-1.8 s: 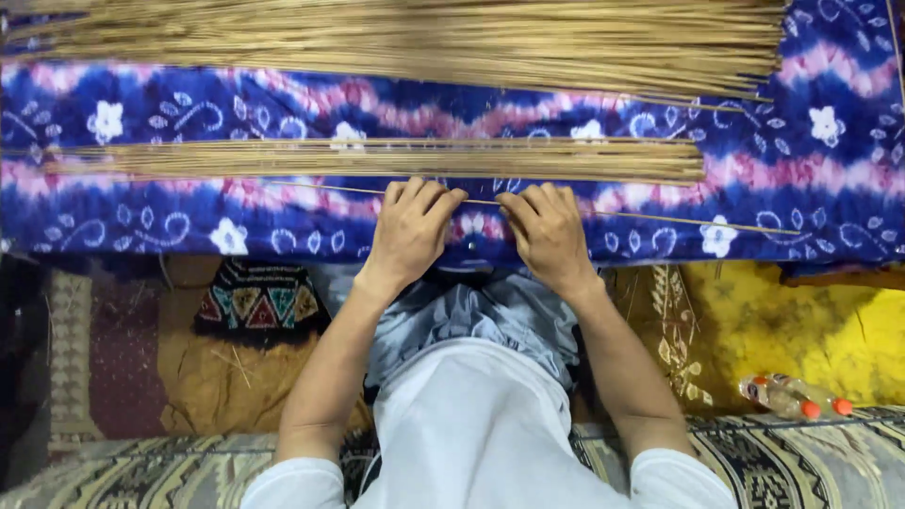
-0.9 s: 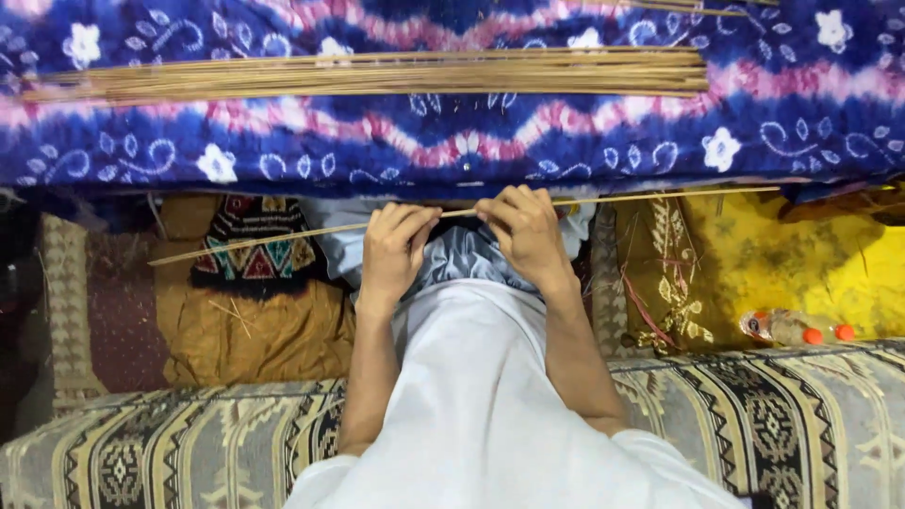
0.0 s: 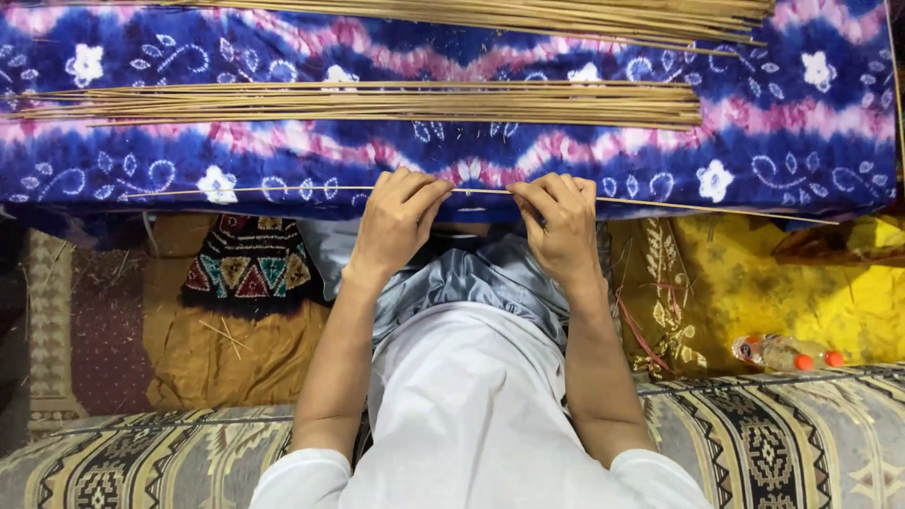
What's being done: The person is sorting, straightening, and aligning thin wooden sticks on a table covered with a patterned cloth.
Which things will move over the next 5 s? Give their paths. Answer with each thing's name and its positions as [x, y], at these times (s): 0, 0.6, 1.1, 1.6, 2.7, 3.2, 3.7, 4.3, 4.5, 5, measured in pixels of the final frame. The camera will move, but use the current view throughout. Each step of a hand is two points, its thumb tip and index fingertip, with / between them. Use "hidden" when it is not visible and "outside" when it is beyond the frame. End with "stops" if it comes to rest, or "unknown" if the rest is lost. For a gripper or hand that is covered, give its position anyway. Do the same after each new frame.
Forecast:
thin wooden stick: [478, 191] [546, 191] [565, 195] [583, 193] [595, 197] [595, 194] [597, 191] [589, 191] [583, 197] [582, 205]
left hand: [444, 191]/[448, 191] [450, 194]/[447, 194] [445, 198]/[440, 201] [416, 194]/[417, 196] [423, 200]/[425, 204] [421, 197]/[422, 200] [401, 197]/[402, 203] [367, 199]/[368, 204] [384, 207]/[382, 206] [442, 210]/[437, 212]
right hand: [515, 197]/[509, 192] [496, 197]/[496, 194] [483, 203]/[483, 202] [510, 194]/[508, 194] [492, 202]/[494, 203] [491, 196]/[494, 197] [506, 193]/[510, 195] [543, 195]/[543, 196] [544, 201]/[541, 203] [499, 209]/[498, 211]

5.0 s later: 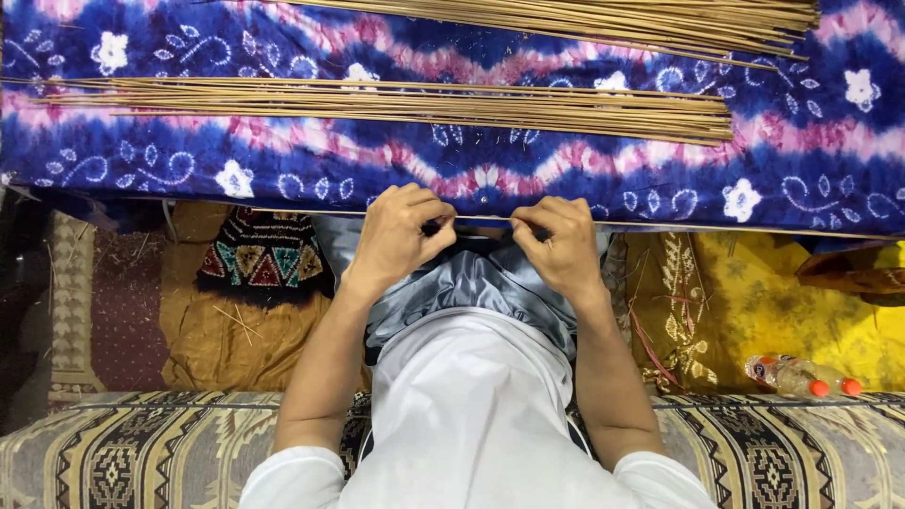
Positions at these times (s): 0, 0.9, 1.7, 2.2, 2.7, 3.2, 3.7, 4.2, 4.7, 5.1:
thin wooden stick: [600, 222] [606, 215] [600, 210] [591, 217] [593, 220] [573, 221] [569, 229] [543, 230] [545, 233] [535, 230]
left hand: [456, 218]/[450, 221] [427, 216]/[427, 216] [402, 213]/[402, 213] [379, 224]/[382, 227] [423, 223]/[421, 222] [440, 219]/[438, 221] [427, 218]/[426, 223] [440, 224]/[440, 223] [435, 224]/[435, 223] [429, 225]/[429, 224]
right hand: [514, 220]/[513, 221] [567, 214]/[561, 212] [555, 211]/[551, 211] [591, 217]/[582, 218] [547, 221]/[539, 217] [522, 219]/[517, 219] [545, 228]/[536, 225] [530, 230]/[518, 228] [530, 234]/[522, 234] [524, 230]/[516, 229]

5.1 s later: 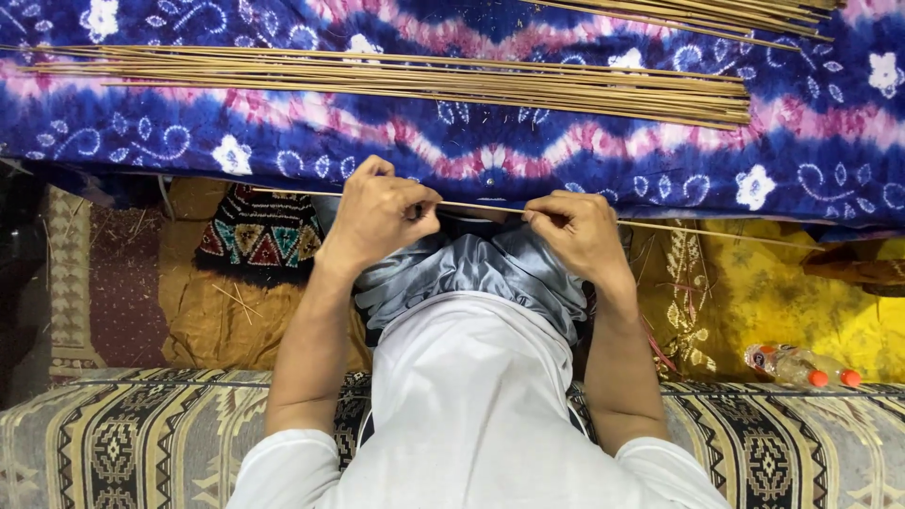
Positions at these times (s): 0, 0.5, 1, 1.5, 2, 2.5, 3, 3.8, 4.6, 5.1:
thin wooden stick: [543, 213] [560, 218] [550, 216] [550, 217] [554, 220] [559, 221] [568, 214] [590, 214] [599, 218] [605, 213]
left hand: [434, 206]/[434, 205] [431, 211]/[432, 212] [424, 202]/[426, 205] [431, 201]/[430, 208] [441, 210]/[440, 213] [434, 212]/[436, 217] [432, 213]/[434, 213] [459, 220]/[456, 212] [459, 197]/[460, 199] [428, 137]/[419, 139]
right hand: [531, 213]/[523, 212] [544, 220]/[535, 218] [541, 215]/[531, 214] [550, 217]/[539, 216] [482, 221]/[476, 202] [475, 204]/[477, 204] [567, 152]/[562, 164] [513, 200]/[516, 205] [517, 205]/[521, 210] [527, 199]/[534, 196]

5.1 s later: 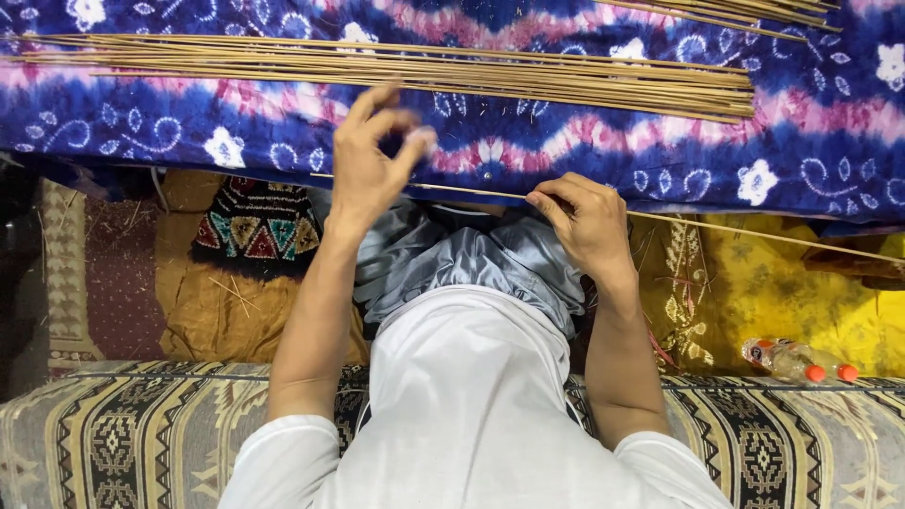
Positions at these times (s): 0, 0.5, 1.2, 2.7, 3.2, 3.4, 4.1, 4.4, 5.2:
thin wooden stick: [608, 209] [613, 212] [610, 222] [618, 233] [613, 231] [612, 229] [603, 225] [598, 224] [556, 172]
left hand: [427, 131]/[417, 133] [447, 188]/[445, 173] [439, 172]/[437, 174] [352, 131]/[349, 106] [434, 184]/[420, 168] [448, 209]/[439, 192] [433, 203]/[429, 203] [432, 204]/[429, 202] [379, 174]/[378, 175]
right hand: [528, 195]/[536, 191] [541, 184]/[542, 201] [539, 202]/[539, 219] [535, 207]/[547, 213] [528, 191]/[535, 190] [533, 191]/[537, 193] [527, 186]/[530, 186] [531, 185]/[534, 185] [479, 149]/[485, 122]

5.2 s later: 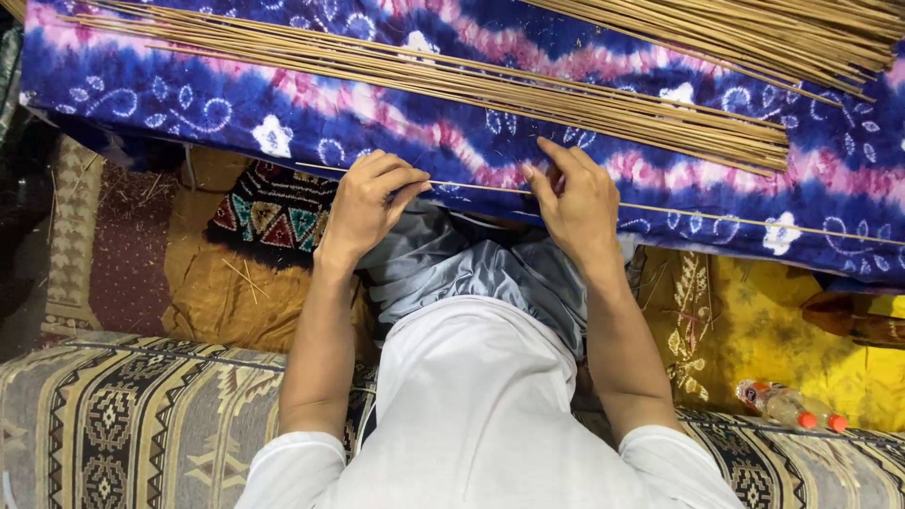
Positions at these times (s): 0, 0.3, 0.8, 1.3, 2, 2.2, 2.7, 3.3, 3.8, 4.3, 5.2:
thin wooden stick: [602, 201] [604, 216] [640, 250] [610, 249] [616, 259] [633, 264] [640, 262] [636, 266] [607, 257] [604, 257] [617, 262]
left hand: [428, 180]/[427, 182] [420, 184]/[420, 185] [486, 223]/[483, 221] [473, 232]/[470, 233] [479, 222]/[480, 215] [518, 227]/[516, 221] [507, 215]/[503, 213] [525, 227]/[514, 224] [478, 218]/[477, 216] [490, 224]/[486, 222] [507, 227]/[500, 223]
right hand: [528, 169]/[537, 143] [529, 200]/[537, 188] [538, 232]/[539, 229] [513, 237]/[510, 233] [560, 242]/[553, 240] [561, 240]/[547, 234] [594, 248]/[581, 240] [582, 248]/[570, 243] [567, 245]/[552, 241] [569, 244]/[553, 241] [574, 248]/[562, 244]

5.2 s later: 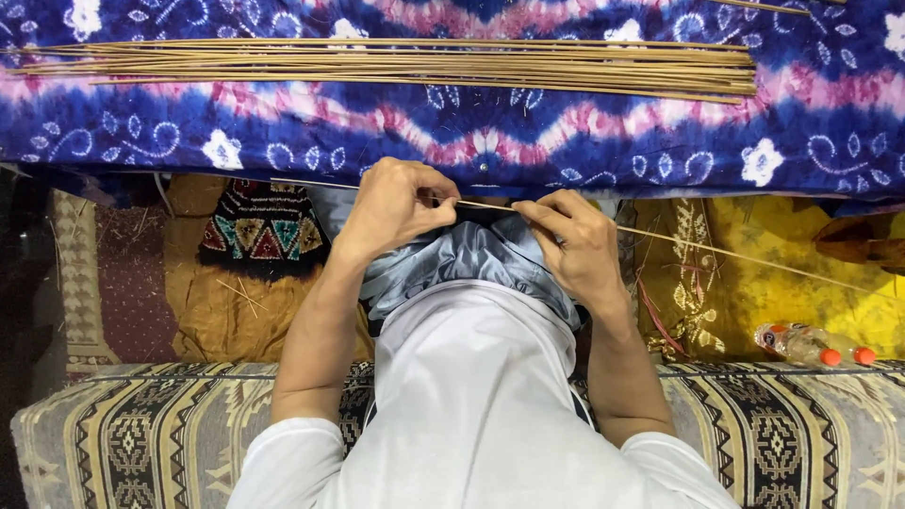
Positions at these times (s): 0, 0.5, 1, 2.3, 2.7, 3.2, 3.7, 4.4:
thin wooden stick: [577, 221] [575, 221] [564, 223] [530, 233] [518, 235] stops
left hand: [460, 202]/[454, 200] [450, 208]/[448, 202] [439, 211]/[444, 205] [455, 221]/[441, 227] [460, 221]/[444, 228] [461, 220]/[444, 229] [457, 222]/[439, 229] [451, 219]/[435, 229]
right hand: [531, 213]/[518, 211] [530, 215]/[515, 215] [520, 216]/[506, 218] [486, 221]/[476, 223] [489, 224]/[477, 225] [489, 223]/[474, 225] [490, 230]/[476, 230] [496, 232]/[482, 237]

